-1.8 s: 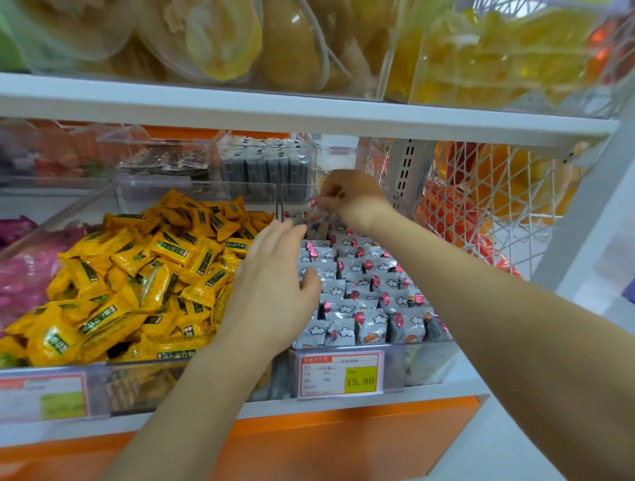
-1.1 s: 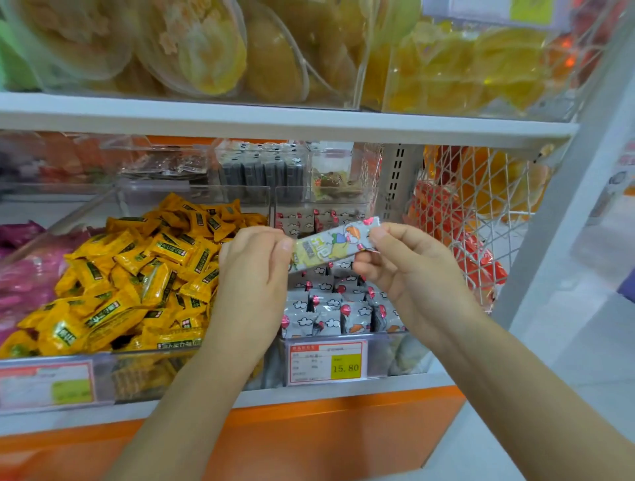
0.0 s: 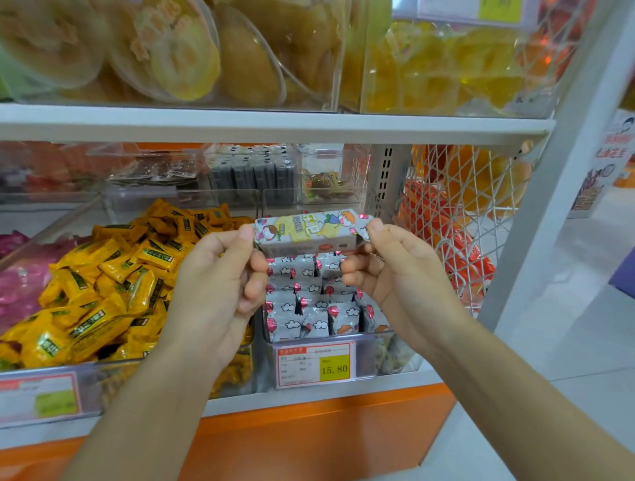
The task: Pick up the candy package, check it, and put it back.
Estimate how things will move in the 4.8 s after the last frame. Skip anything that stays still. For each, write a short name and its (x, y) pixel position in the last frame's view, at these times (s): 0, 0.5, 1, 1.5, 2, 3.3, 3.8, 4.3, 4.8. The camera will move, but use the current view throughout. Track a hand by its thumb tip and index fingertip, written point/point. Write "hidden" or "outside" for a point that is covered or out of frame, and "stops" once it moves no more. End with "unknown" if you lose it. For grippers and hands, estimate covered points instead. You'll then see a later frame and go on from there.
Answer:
grey cartoon candy package: (312, 232) (312, 234) (315, 236) (319, 250) (323, 263) (312, 209) (297, 231) hidden hidden
grey cartoon candy package: hidden hidden hidden hidden hidden hidden hidden (298, 227) (317, 212)
left hand: (247, 225)/(256, 246) (252, 240)/(261, 235) (270, 239)/(270, 234) (286, 246)/(289, 218) (290, 238)/(284, 253) (293, 258)/(273, 215) (293, 259)/(276, 215) (292, 259)/(276, 216) (285, 242)/(262, 211)
right hand: (368, 221)/(366, 249) (367, 233)/(365, 247) (361, 232)/(361, 230) (352, 239)/(351, 228) (349, 240)/(352, 252) (311, 191)/(320, 183) (296, 216)/(287, 229) (287, 210)/(293, 213) (355, 187)/(353, 192)

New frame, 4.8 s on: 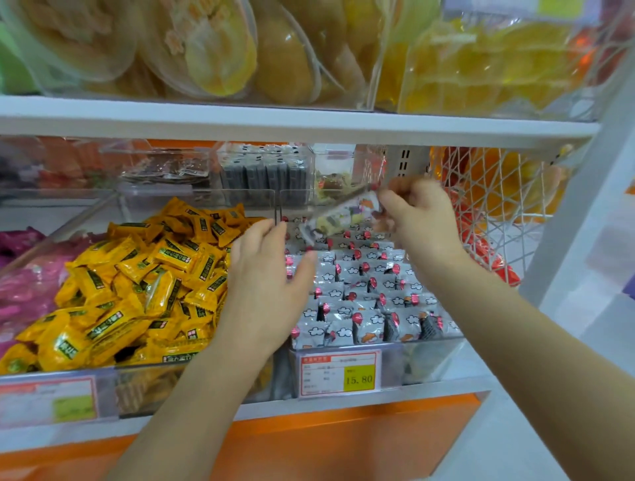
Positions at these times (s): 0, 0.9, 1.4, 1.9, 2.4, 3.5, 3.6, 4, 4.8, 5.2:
grey cartoon candy package: (340, 215) (340, 243) (343, 241) (349, 249) (355, 258) (349, 277) (357, 270) (352, 248) (318, 206) (312, 229)
left hand: (310, 246)/(284, 213) (267, 218)/(296, 255) (276, 226)/(293, 244) (296, 237)/(316, 237) (317, 246)/(317, 228) (317, 245)/(318, 265) (332, 252)/(337, 245) (329, 251)/(315, 225) (323, 260)/(305, 215) (321, 261)/(309, 219)
right hand: (382, 190)/(378, 195) (390, 257)/(385, 252) (389, 246)/(391, 246) (404, 242)/(395, 226) (393, 267)/(389, 240) (377, 255)/(378, 264) (386, 249)/(382, 261) (376, 261)/(384, 234) (321, 199)/(325, 197) (310, 212)/(307, 222)

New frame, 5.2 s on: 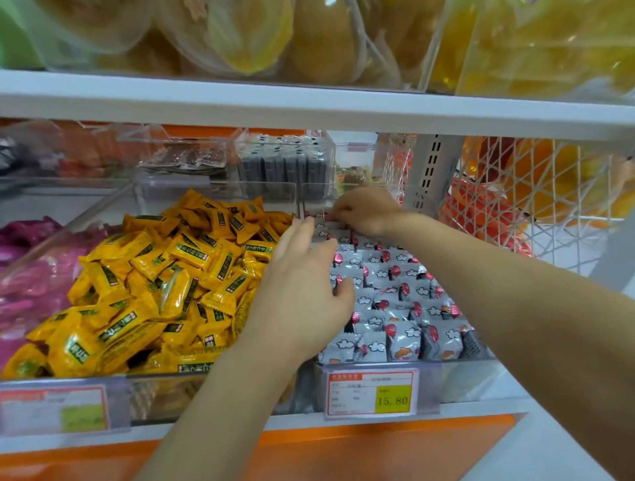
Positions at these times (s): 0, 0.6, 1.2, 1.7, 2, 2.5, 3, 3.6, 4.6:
grey cartoon candy package: hidden (335, 208) (393, 233) (400, 260) (386, 250) (382, 250) (386, 258) (395, 280) (449, 225)
left hand: (349, 265)/(336, 217) (346, 265)/(338, 220) (340, 254)/(318, 221) (340, 250)/(341, 230) (319, 230)/(338, 263) (308, 217)/(333, 250) (331, 242)/(354, 217) (366, 267)/(371, 260) (398, 239)/(374, 225)
right hand: (333, 208)/(329, 219) (329, 190)/(334, 197) (437, 206)/(439, 213) (451, 238)/(449, 249) (445, 240)/(436, 247) (432, 257)/(440, 245) (432, 258)/(423, 232) (427, 250)/(430, 268) (467, 208)/(471, 214)

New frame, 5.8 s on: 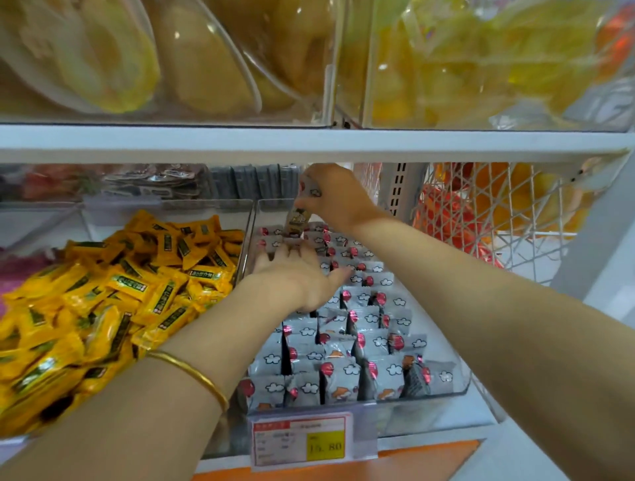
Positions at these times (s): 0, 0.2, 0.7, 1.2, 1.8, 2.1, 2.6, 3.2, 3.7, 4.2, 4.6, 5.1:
grey cartoon candy package: (340, 380) (340, 380) (340, 380) (340, 380) (349, 381) (383, 338) (360, 329) (343, 322) (358, 322) (363, 364) (358, 378) (366, 347)
left hand: (348, 266)/(303, 239) (348, 266)/(305, 239) (346, 277)/(303, 243) (328, 356)/(319, 300) (324, 372)/(319, 310) (331, 378)/(324, 307) (280, 312)/(307, 344) (257, 310)/(272, 347) (275, 323)/(309, 289) (325, 348)/(330, 316) (317, 346)/(317, 375) (342, 363)/(332, 293)
right hand: (295, 197)/(310, 195) (287, 211)/(293, 192) (325, 203)/(299, 201) (377, 322)/(352, 316) (347, 346)/(357, 357) (424, 290)/(428, 303) (420, 304)/(412, 315) (420, 310)/(421, 313) (414, 311)/(408, 278) (401, 319)/(397, 329) (393, 323)/(389, 342) (425, 296)/(415, 308)

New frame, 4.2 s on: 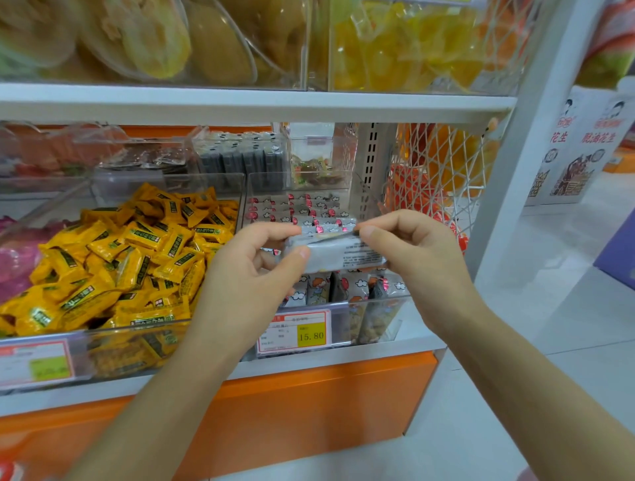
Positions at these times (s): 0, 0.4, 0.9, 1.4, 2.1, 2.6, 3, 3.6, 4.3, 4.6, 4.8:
grey cartoon candy package: (332, 252) (329, 260) (335, 247) (339, 241) (332, 277) (319, 293) stops
grey cartoon candy package: hidden hidden hidden hidden hidden (314, 272) (317, 272) (336, 232) (305, 224) (305, 229) (310, 234)
left hand: (306, 246)/(309, 224) (301, 245)/(301, 263) (319, 260)/(310, 216) (308, 249)/(302, 220) (299, 281)/(300, 268) (296, 277)/(297, 256) (289, 272)/(293, 257) (283, 239)/(285, 232) (237, 212)/(260, 218) (248, 218)/(260, 216) (261, 225)/(281, 213)
right hand: (360, 230)/(356, 235) (354, 233)/(351, 244) (376, 215)/(372, 228) (349, 238)/(360, 193) (319, 282)/(323, 244) (333, 258)/(312, 272) (302, 262)/(306, 257) (375, 202)/(370, 212) (351, 238)/(341, 213) (362, 214)/(347, 206) (357, 223)/(351, 214)

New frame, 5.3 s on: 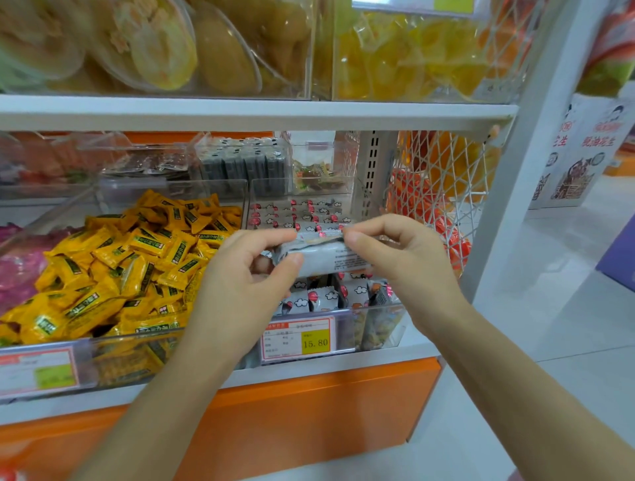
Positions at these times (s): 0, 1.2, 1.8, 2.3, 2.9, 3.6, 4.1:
grey cartoon candy package: (319, 254) (319, 251) (314, 248) (305, 239) (342, 236) (318, 283) (322, 278)
left hand: (298, 252)/(303, 224) (271, 240)/(275, 246) (284, 239)/(285, 223) (266, 235)/(269, 217) (291, 245)/(284, 215) (306, 280)/(297, 263) (296, 267)/(299, 255)
right hand: (344, 234)/(344, 235) (349, 231)/(354, 254) (355, 231)/(339, 235) (361, 228)/(359, 240) (362, 220)/(355, 212) (317, 267)/(313, 278) (302, 256)/(310, 255)

